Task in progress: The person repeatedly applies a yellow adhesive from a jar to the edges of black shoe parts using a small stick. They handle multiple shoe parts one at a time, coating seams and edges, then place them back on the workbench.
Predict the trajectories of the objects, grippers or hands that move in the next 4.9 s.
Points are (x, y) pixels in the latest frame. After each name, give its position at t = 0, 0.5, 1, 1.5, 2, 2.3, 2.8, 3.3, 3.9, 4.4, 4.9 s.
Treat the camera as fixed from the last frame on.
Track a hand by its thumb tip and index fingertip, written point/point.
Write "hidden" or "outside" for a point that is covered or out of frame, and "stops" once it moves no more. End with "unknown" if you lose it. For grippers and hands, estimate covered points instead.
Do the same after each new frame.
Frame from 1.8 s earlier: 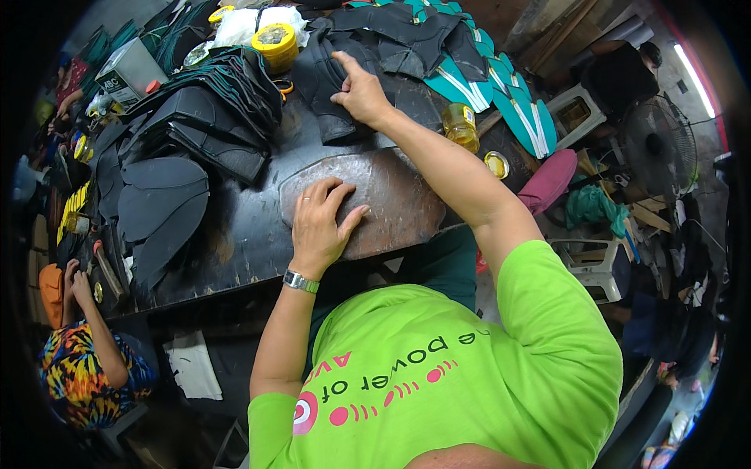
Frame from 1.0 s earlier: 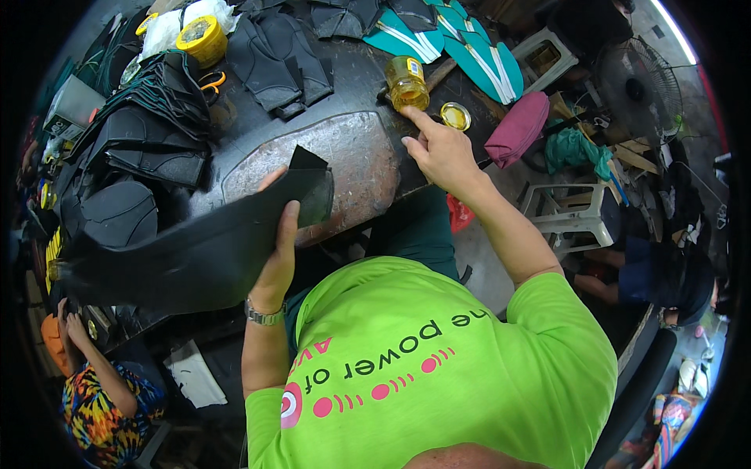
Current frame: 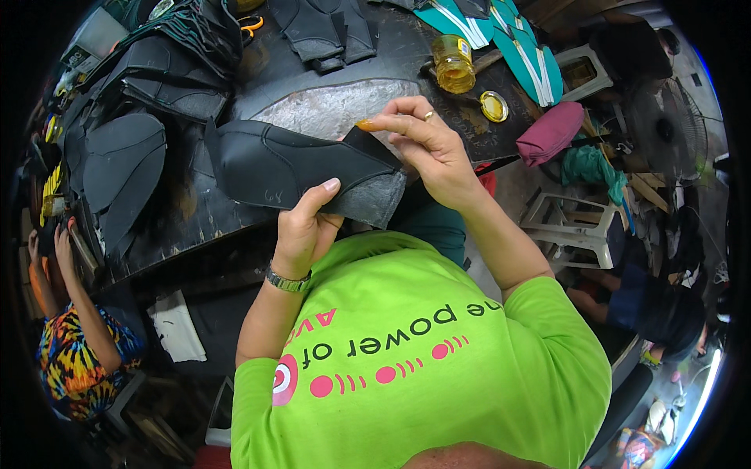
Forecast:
black shoe upper: (303, 168) (303, 171) (305, 169) (318, 154) (314, 156) (317, 154) (315, 156) (309, 156) (312, 157) (305, 157) (299, 155)
left hand: (324, 180)/(345, 162) (315, 184)/(337, 163) (306, 175)/(332, 160) (291, 176)/(321, 151) (297, 168)/(325, 145) (290, 169)/(315, 147) (309, 173)/(310, 150) (310, 171)/(311, 151) (311, 165)/(318, 142) (305, 158)/(320, 139) (318, 166)/(320, 148)
right hand: (402, 145)/(368, 126) (397, 154)/(367, 143) (423, 161)/(412, 143) (407, 147)/(409, 101) (404, 145)/(397, 122) (418, 154)/(413, 131) (446, 110)/(455, 88) (452, 121)/(444, 109) (391, 156)/(382, 117) (374, 186)/(363, 150) (400, 201)/(433, 132)

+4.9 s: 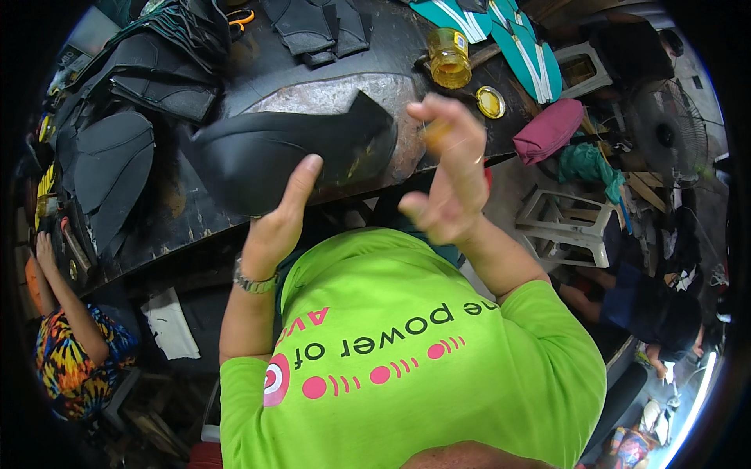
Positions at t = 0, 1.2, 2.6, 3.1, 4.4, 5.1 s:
black shoe upper: (287, 152) (311, 129) (316, 153) (315, 154) (325, 140) (324, 139)
left hand: (307, 164)/(309, 144) (375, 224)/(369, 207) (344, 171)/(363, 171) (349, 164)/(373, 162) (349, 142)/(376, 139) (344, 149)/(376, 137)
right hand: (390, 202)/(424, 130) (402, 140)/(423, 94) (413, 158)/(393, 140) (410, 170)/(384, 158) (443, 172)/(426, 172) (414, 159)/(466, 89)

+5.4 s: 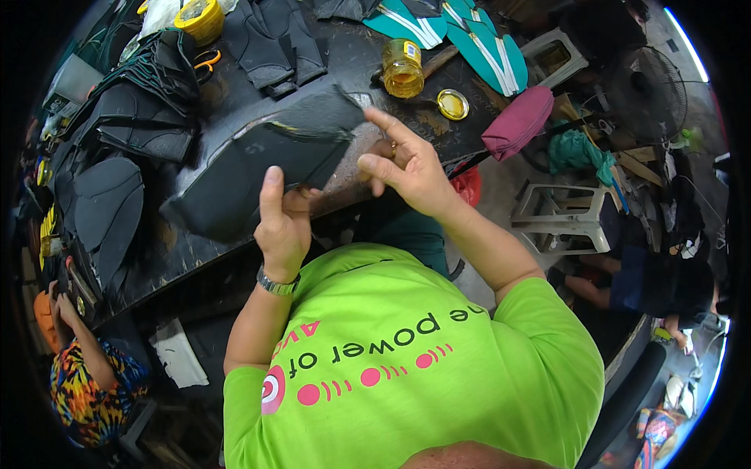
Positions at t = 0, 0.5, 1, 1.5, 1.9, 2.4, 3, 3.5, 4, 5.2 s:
black shoe upper: (264, 162) (256, 168) (251, 171) (252, 173) (253, 174) (205, 212) (491, 54) (480, 54) stops
left hand: (265, 175)/(290, 157) (267, 170)/(280, 155) (266, 163)/(289, 151) (263, 162)/(286, 152) (264, 162)/(292, 158) (354, 208)/(337, 168) (320, 184)/(314, 169) (305, 179)/(302, 168) (171, 40)/(163, 30) (243, 46)/(223, 50)
right hand: (363, 165)/(365, 104) (406, 119)/(408, 97) (345, 176)/(333, 121) (337, 190)/(324, 136) (340, 214)/(313, 191) (284, 259)/(216, 212) (469, 8)/(514, 2) (437, 15)/outside (344, 168)/(333, 101) (391, 124)/(403, 93)

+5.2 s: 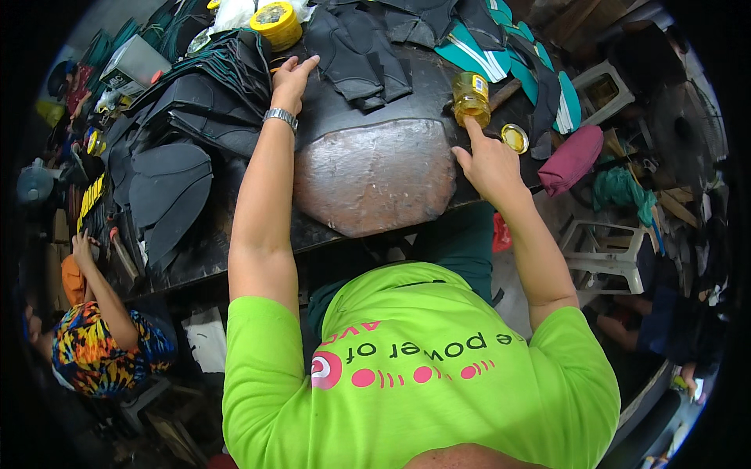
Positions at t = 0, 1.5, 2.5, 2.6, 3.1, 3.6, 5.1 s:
stack of black shoe uppers: (217, 76) (211, 80) (146, 116) (147, 119) (142, 160) (147, 172) (152, 103)
left hand: (318, 57)/(296, 58) (221, 69)/(207, 53) (139, 173)/(135, 170) (139, 173)/(134, 170) (146, 188)/(139, 184) (168, 205)/(142, 216) (325, 156)/(324, 140)
right hand: (458, 152)/(470, 123) (389, 176)/(396, 126) (367, 186)/(367, 130) (349, 182)/(344, 120) (144, 158)/(88, 152) (147, 145)/(99, 139) (355, 63)/(356, 21)

